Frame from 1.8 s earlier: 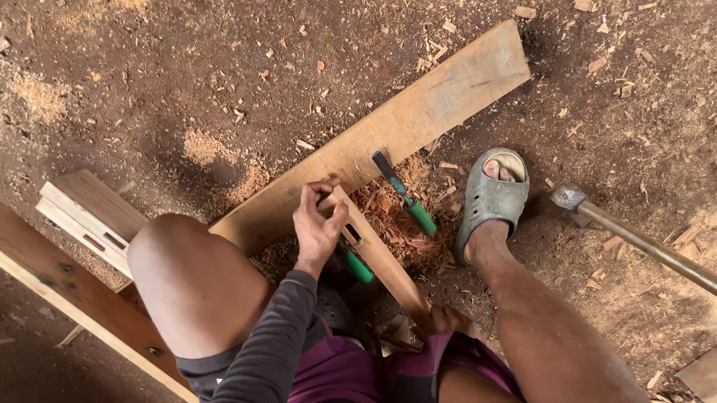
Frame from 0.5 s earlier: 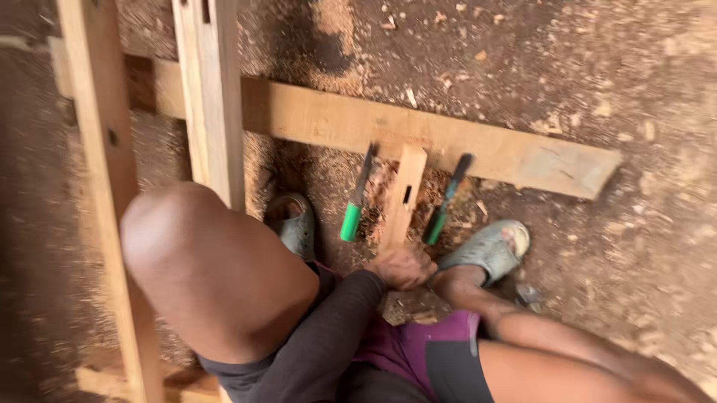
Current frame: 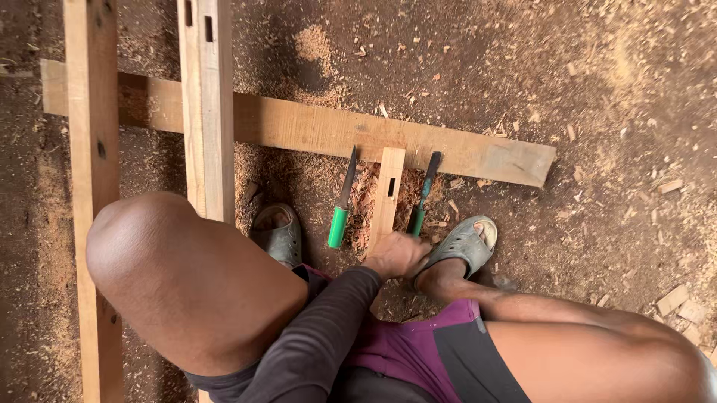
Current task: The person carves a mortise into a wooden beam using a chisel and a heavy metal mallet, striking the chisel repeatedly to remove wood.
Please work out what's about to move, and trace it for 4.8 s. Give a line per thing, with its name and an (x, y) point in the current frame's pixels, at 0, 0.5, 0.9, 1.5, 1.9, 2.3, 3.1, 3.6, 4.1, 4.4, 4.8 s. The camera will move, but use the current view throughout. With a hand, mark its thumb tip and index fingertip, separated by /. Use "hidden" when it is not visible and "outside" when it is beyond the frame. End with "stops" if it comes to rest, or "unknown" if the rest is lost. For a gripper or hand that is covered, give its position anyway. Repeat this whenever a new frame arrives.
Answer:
narrow wooden beam with a mortise: (384, 215) (364, 264) stops
long chisel with bright green handle and wooden butt: (344, 199) (344, 199) (325, 210) (377, 234) (426, 222) (366, 181) (370, 162) (404, 183) (387, 167) (388, 167) (395, 173)
heavy metal mallet (adze head) with long handle: hidden hidden hidden hidden outside (642, 330) (508, 241) (507, 225) (504, 220) stops
left hand: (424, 254)/(424, 247) (337, 233)/(334, 227) (334, 232)/(338, 218) (394, 260)/(384, 201) (446, 262)/(413, 210) (414, 193)/(398, 184) (410, 164)/(395, 155) (441, 194)/(417, 192) (426, 173)/(407, 177) (429, 177)/(409, 179) (432, 187)/(413, 184)
right hand: (430, 248)/(417, 258) (432, 239)/(424, 244) (496, 255)/(490, 251) (609, 307)/(591, 290) outside (692, 334)/(691, 281) (477, 221)/(500, 192) (479, 213)/(500, 188) (473, 215)/(495, 189) (468, 214)/(490, 188) (466, 214)/(490, 188)

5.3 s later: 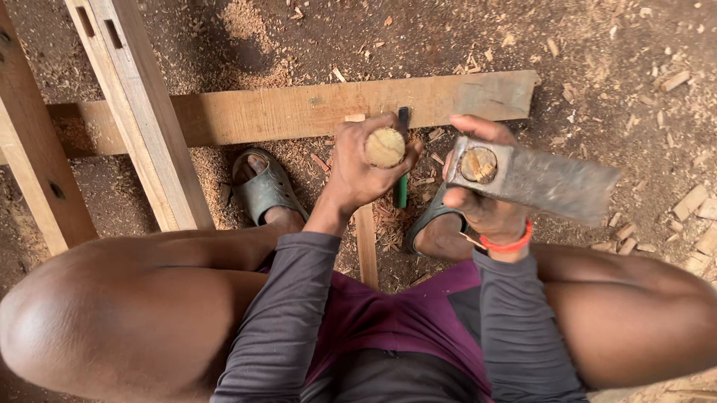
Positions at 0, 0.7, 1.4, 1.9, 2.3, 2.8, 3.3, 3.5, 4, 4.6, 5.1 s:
long chisel with bright green handle and wooden butt: (383, 149) (364, 159) (355, 160) (342, 159) (343, 166) (346, 160) hidden hidden hidden (354, 137) (352, 137)
heavy metal mallet (adze head) with long handle: (510, 179) (471, 159) (482, 184) (458, 182) (452, 194) (465, 181) (476, 190) (458, 187) (425, 193) (568, 173) (550, 161)
left hand: (422, 149)/(401, 150) (395, 171)/(392, 129) (388, 194)/(367, 130) (383, 185)/(359, 136) (380, 193)/(355, 133) (381, 188)/(359, 137) (381, 179)/(354, 132) (383, 196)/(362, 143) (379, 184)/(365, 155) (400, 129)/(378, 138) (396, 127)/(375, 138)
right hand: (445, 200)/(463, 122) (375, 218)/(396, 132) (388, 214)/(417, 121) (384, 203)/(405, 154) (379, 209)/(398, 152) (383, 211)/(404, 146) (398, 219)/(422, 144) (381, 210)/(397, 136) (373, 210)/(384, 130) (451, 209)/(491, 88) (439, 200)/(467, 98)

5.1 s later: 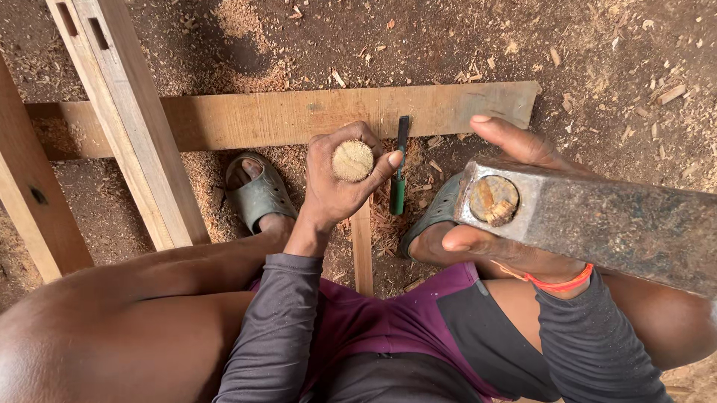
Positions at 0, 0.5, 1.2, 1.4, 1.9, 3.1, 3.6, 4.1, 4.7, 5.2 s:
long chisel with bright green handle and wooden butt: (353, 161) (349, 161) (334, 159) (355, 164) hidden (331, 176) (332, 175) (344, 168) (366, 155) (374, 181)
heavy metal mallet (adze head) with long handle: (566, 218) (563, 219) (570, 243) (552, 250) (470, 231) (434, 212) (436, 215) (436, 209) (571, 201) (474, 182)
left hand: (400, 154)/(377, 163) (397, 156)/(377, 164) (380, 152)/(362, 160) (392, 166)/(375, 159) (377, 189)/(373, 165) (374, 173)/(365, 146) (379, 179)/(353, 144) (369, 166)/(357, 139) (406, 155)/(388, 155) (415, 195)/(397, 160)
right hand: (446, 246)/(479, 140) (440, 247)/(478, 137) (426, 268)/(465, 153) (407, 266)/(437, 179) (372, 242)/(386, 152) (367, 228)/(372, 162) (362, 247)/(369, 185) (369, 239)/(379, 181) (436, 224)/(482, 109) (396, 212)/(409, 113)

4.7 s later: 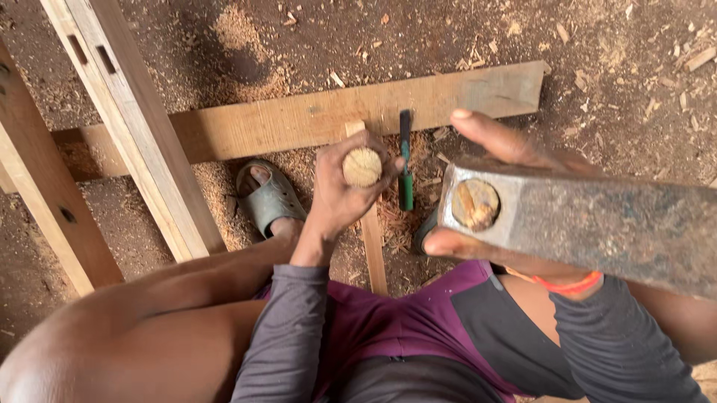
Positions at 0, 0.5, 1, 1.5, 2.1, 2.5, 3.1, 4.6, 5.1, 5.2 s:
long chisel with bright green handle and wooden butt: (362, 168) (372, 193) (364, 176) (358, 163) (369, 167) (369, 175) hidden (376, 158) (342, 178) (339, 180)
heavy metal mallet (adze head) with long handle: (566, 218) (468, 194) (473, 205) (477, 216) (515, 186) (542, 199) (443, 206) outside (701, 257) (695, 256)
left hand: (403, 165)/(385, 166) (415, 205)/(395, 169) (400, 220)/(384, 163) (393, 197)/(375, 152) (401, 165)/(384, 163) (409, 172)/(389, 171) (406, 200)/(390, 173) (397, 174)/(384, 147) (388, 171)/(369, 172) (387, 171)/(368, 172)
right hand: (427, 243)/(463, 125) (390, 228)/(395, 128) (372, 231)/(373, 156) (394, 249)/(389, 193) (407, 211)/(424, 137) (413, 227)/(432, 126) (383, 235)/(382, 174) (563, 311)/(683, 275) (591, 255)/(621, 235) (590, 254)/(612, 236)

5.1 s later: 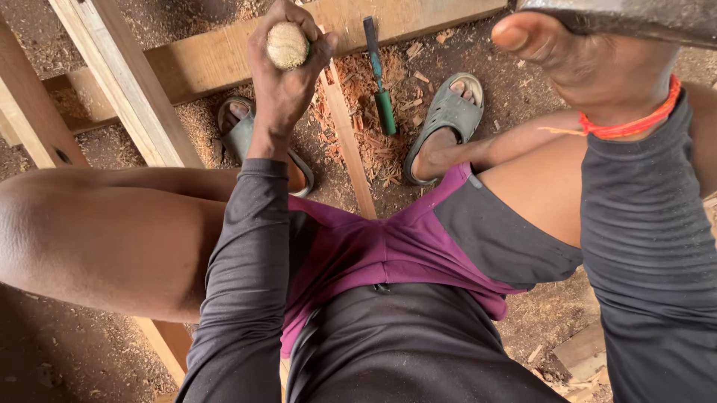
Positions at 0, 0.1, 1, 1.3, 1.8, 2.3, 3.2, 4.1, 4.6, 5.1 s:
long chisel with bright green handle and wooden butt: (288, 47) (285, 49) (286, 58) (287, 54) (299, 65) (305, 47) (306, 27) hidden hidden hidden
heavy metal mallet (adze head) with long handle: (627, 17) (623, 20) (517, 40) (523, 40) (486, 54) (460, 47) (412, 35) (372, 26) (396, 5) (407, 12)
left hand: (330, 37)/(312, 39) (329, 37)/(311, 39) (330, 49)/(310, 47) (330, 48)/(312, 47) (340, 60)/(321, 51) (326, 59)/(301, 21) (336, 35)/(319, 0) (333, 40)/(317, 9) (330, 31)/(326, 22) (346, 38)/(331, 8)
right hand: (523, 54)/(555, 36) (523, 56)/(548, 42) (424, 151)/(390, 89) (425, 116)/(394, 84) (409, 157)/(367, 94) unknown

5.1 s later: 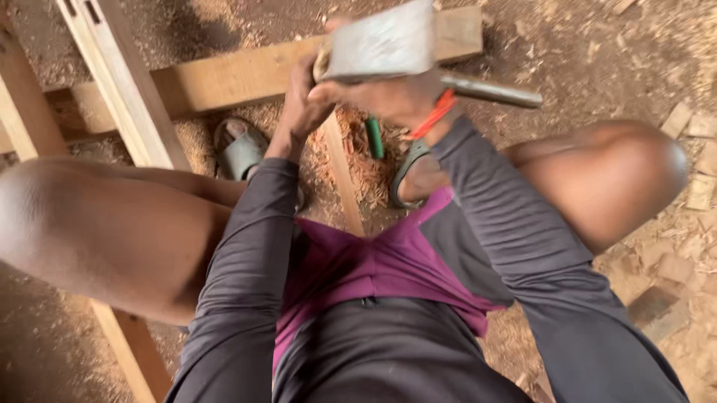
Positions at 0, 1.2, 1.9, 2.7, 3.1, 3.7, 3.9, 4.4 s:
long chisel with bright green handle and wooden butt: hidden hidden hidden (314, 89) (301, 74) (289, 106) (296, 116) (296, 116)
heavy metal mallet (adze head) with long handle: (403, 50) (431, 72) (394, 69) (358, 82) (441, 42) (457, 62) (454, 63) (455, 80)
left hand: (348, 75)/(335, 50) (337, 75)/(327, 45) (326, 79)/(308, 48) (343, 99)/(323, 60) (331, 84)/(313, 67) (307, 144)/(315, 130) (369, 137)/(380, 128) (367, 163)/(382, 147)
right hand: (323, 98)/(330, 50) (342, 91)/(348, 80) (310, 93)/(322, 76) (308, 110)/(327, 74) (395, 53)/(397, 47) (432, 49)/(436, 32) (429, 55)/(432, 36) (417, 74)/(425, 51)

